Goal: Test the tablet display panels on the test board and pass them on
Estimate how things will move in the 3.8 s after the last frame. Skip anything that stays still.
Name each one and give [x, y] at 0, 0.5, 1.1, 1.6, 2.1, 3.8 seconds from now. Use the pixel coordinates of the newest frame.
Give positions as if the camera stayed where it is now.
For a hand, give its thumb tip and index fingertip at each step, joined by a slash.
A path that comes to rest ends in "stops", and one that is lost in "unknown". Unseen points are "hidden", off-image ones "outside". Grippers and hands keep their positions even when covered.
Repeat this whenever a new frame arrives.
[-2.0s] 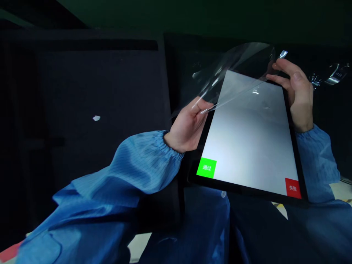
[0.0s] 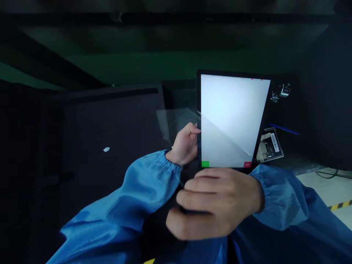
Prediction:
tablet display panel: [231, 121] [228, 125] [233, 122] [225, 117] [216, 117] outside
clear protective film: [203, 139] [226, 115] [231, 125] [226, 120] [220, 120] hidden
left hand: [199, 131]/[208, 122] [199, 132]/[208, 120] [201, 131]/[214, 115] [198, 129]/[209, 114] [197, 128]/[208, 111] [167, 53]/outside
right hand: [176, 214]/[172, 217] [315, 145]/[338, 121] [219, 141]/[212, 130] [278, 136]/[272, 134] [267, 134]/[261, 134] [275, 105]/[285, 85]

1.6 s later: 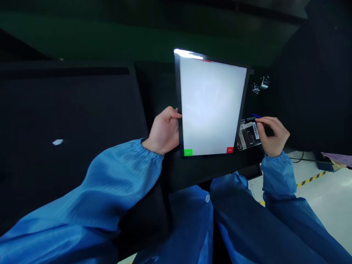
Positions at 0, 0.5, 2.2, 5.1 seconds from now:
tablet display panel: [211, 106] [201, 107] outside hidden
empty black foam tray: [61, 147] [61, 147] [61, 147] [256, 178]
left hand: [182, 115]/[193, 99] [180, 114]/[192, 97] [138, 10]/outside [219, 160]/[227, 147]
right hand: [259, 123]/[254, 121] [250, 123]/[244, 123] [258, 96]/[266, 76] [257, 186]/[258, 183]

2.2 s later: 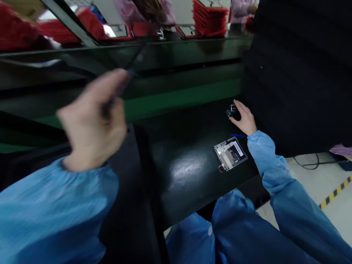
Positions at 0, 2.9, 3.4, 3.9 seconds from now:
tablet display panel: [93, 70] hidden [12, 118] [12, 118]
empty black foam tray: [113, 213] [276, 198] hidden hidden
left hand: [122, 108]/[125, 76] [211, 184]/[215, 170] [10, 256]/outside outside
right hand: [232, 118]/[233, 102] [270, 206]/[270, 202] unknown

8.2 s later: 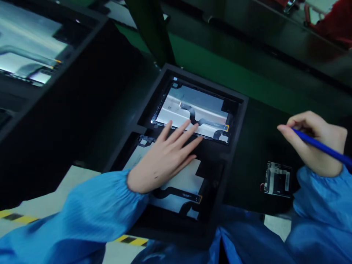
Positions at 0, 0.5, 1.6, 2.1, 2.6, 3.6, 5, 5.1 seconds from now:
black foam tray with panels: [179, 154] [177, 148] [156, 143] [150, 138] stops
tablet display panel: [165, 180] [165, 180] [150, 169] [184, 165] [221, 161] [252, 149] [252, 146] [252, 146]
blue pen: [322, 147] [304, 174] hidden hidden [318, 186] stops
test circuit board: [278, 180] [278, 180] [278, 180] [278, 180] [274, 176] stops
left hand: [195, 154]/[199, 138] [123, 164]/[114, 135] [100, 177]/[86, 169] unknown
right hand: [277, 126]/[284, 130] [309, 175]/[311, 161] [192, 171]/[203, 144] [187, 185]/[196, 154] [273, 189]/[284, 170] [265, 188]/[277, 173] [273, 170]/[267, 172] [272, 170]/[267, 172]

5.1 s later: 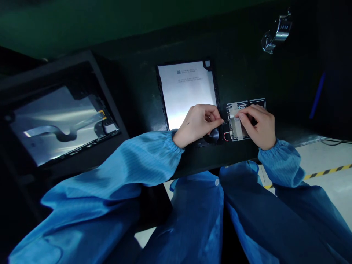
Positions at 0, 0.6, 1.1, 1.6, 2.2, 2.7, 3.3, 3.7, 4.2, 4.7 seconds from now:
tablet display panel: [189, 101] [189, 101] [189, 101] [189, 101] [189, 101] [196, 108] [187, 118] [209, 81] [175, 112] [179, 118]
clear protective film: hidden hidden hidden hidden hidden hidden hidden [211, 78] [178, 110] [181, 117]
left hand: [224, 122]/[220, 125] [225, 121]/[220, 124] [224, 121]/[221, 125] [225, 121]/[222, 124] [192, 79]/[190, 69] [183, 80]/[169, 54] [168, 54]/[168, 51] [144, 79]/[161, 75] [135, 87]/[162, 83] [137, 92]/[163, 89]
right hand: [240, 113]/[237, 119] [240, 113]/[237, 119] [240, 113]/[237, 119] [230, 119]/[236, 119] [235, 117]/[237, 118] [227, 154]/[217, 142] [215, 145]/[203, 128] [215, 129]/[215, 111] [220, 168]/[211, 171] [258, 104]/[251, 105]

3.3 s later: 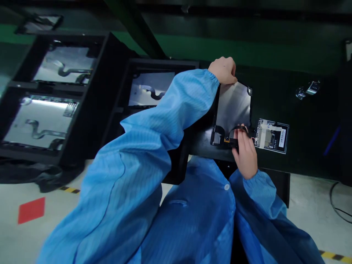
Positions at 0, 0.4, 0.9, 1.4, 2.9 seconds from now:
tablet display panel: [233, 114] [258, 98] [227, 108] [226, 113] [231, 109]
clear protective film: hidden [257, 98] [225, 110] [224, 115] [230, 111]
left hand: [236, 79]/[236, 78] [220, 86]/[226, 87] [213, 87]/[223, 91] [213, 90]/[221, 95] [208, 94]/[230, 96]
right hand: [237, 144]/[239, 125] [246, 130]/[248, 120] [244, 154]/[236, 154] [280, 128]/[274, 127] [271, 126]/[270, 118]

